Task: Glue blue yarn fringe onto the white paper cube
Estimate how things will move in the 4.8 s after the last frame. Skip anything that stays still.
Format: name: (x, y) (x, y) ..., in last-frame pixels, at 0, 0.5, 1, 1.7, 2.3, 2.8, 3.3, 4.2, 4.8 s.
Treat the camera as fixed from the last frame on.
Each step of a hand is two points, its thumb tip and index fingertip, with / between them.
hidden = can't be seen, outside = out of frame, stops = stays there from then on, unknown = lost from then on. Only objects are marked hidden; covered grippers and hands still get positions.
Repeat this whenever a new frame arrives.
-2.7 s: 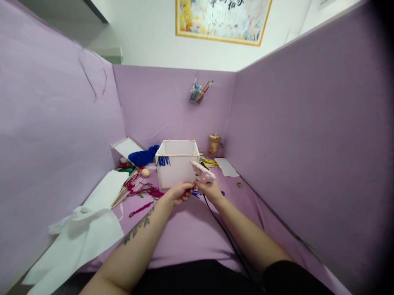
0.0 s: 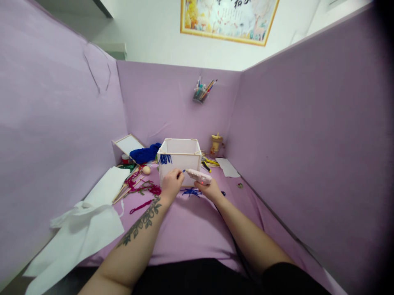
pink patterned hot glue gun: (199, 177) (199, 177) (199, 178) (214, 168) (213, 167) (213, 168) (212, 170) (203, 172) (186, 163)
short blue yarn strand: (183, 171) (183, 171) (182, 170) (187, 173) (172, 160) stops
left hand: (181, 174)/(183, 176) (180, 173)/(182, 176) (180, 172)/(182, 174) (185, 174)/(187, 174) (171, 162)/(172, 162) (172, 160)/(173, 161) (172, 159)/(172, 160) (170, 158)/(173, 159) (173, 162)/(174, 163)
right hand: (195, 184)/(191, 175) (196, 184)/(191, 175) (195, 184)/(191, 175) (206, 173)/(207, 174) (205, 174)/(206, 174) (204, 175)/(206, 174) (203, 175)/(205, 175) (196, 177)/(197, 174) (184, 168)/(184, 168)

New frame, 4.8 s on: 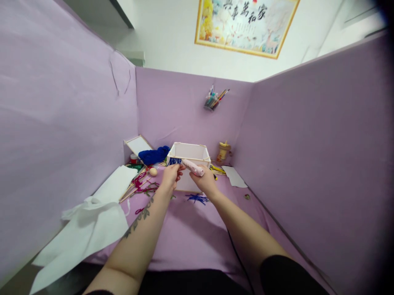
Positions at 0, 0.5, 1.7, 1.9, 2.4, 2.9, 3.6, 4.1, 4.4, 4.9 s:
pink patterned hot glue gun: (194, 168) (192, 167) (212, 183) (207, 186) (210, 184) (213, 184) (211, 182) (210, 183) (213, 181) (216, 180)
short blue yarn strand: hidden hidden hidden hidden (196, 194) (201, 192) (203, 191) (204, 192) (205, 191) (203, 184)
left hand: (181, 166)/(182, 166) (181, 165)/(182, 166) (192, 193)/(194, 195) (198, 196)/(196, 196) (195, 194)/(195, 197) (199, 194)/(196, 196) (205, 190)/(201, 194) (205, 190)/(202, 195) (206, 191)/(203, 194) (196, 195)/(194, 196)
right hand: (192, 173)/(192, 172) (191, 172)/(191, 171) (208, 187)/(208, 187) (205, 190)/(206, 191) (205, 190)/(205, 187) (206, 190)/(206, 182) (204, 190)/(205, 180) (204, 191)/(205, 181) (206, 189)/(207, 180) (210, 187)/(211, 180)

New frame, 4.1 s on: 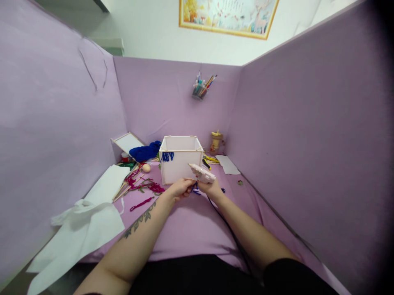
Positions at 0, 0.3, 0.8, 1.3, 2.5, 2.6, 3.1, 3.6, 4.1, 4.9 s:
short blue yarn strand: (196, 184) (197, 182) (196, 175) (196, 178) (196, 182) stops
left hand: (197, 182)/(195, 186) (199, 182)/(196, 185) (189, 187)/(188, 188) (195, 180)/(196, 179) (199, 181)/(193, 184) (199, 182)/(194, 184) (196, 184)/(192, 185) (191, 183)/(189, 185) (199, 183)/(200, 183) (194, 183)/(194, 187)

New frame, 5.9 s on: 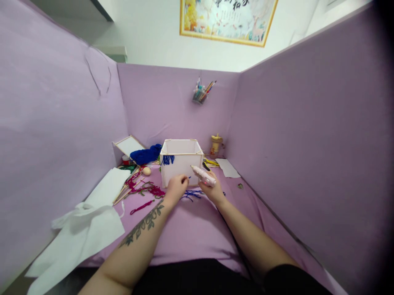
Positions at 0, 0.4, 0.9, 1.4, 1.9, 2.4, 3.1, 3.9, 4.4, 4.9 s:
pink patterned hot glue gun: (202, 178) (201, 180) (200, 181) (200, 180) (200, 180) (201, 180) (214, 171) (211, 172) stops
short blue yarn strand: (188, 178) (183, 173) (184, 173) (184, 173) (184, 173) (184, 172) (185, 178) (176, 160) (174, 159) (173, 158)
left hand: (187, 180)/(190, 182) (181, 175)/(183, 177) (182, 175)/(184, 178) (182, 175)/(184, 178) (181, 175)/(183, 177) (182, 175)/(185, 177) (183, 180)/(186, 181) (175, 163)/(175, 164) (172, 161)/(173, 164) (172, 161)/(173, 163)

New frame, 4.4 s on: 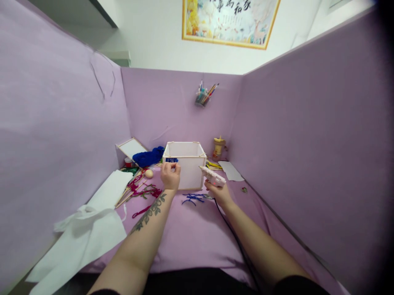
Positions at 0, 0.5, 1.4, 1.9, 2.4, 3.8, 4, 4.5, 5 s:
pink patterned hot glue gun: (213, 176) (213, 176) (212, 178) (211, 178) (197, 172) (193, 166) (211, 166) (229, 174) (226, 174)
left hand: (175, 164)/(176, 167) (175, 163)/(175, 166) (175, 162)/(176, 164) (176, 163)/(175, 164) (175, 167)/(174, 167) (173, 169)/(173, 168) (169, 171)/(164, 170) (187, 194)/(192, 194) (193, 196)/(193, 200)
right hand: (205, 183)/(206, 181) (204, 183)/(205, 179) (204, 184)/(205, 181) (203, 185)/(204, 181) (193, 179)/(193, 174) (190, 173)/(191, 170) (202, 172)/(204, 171) (219, 175)/(222, 176) (216, 177)/(219, 177)

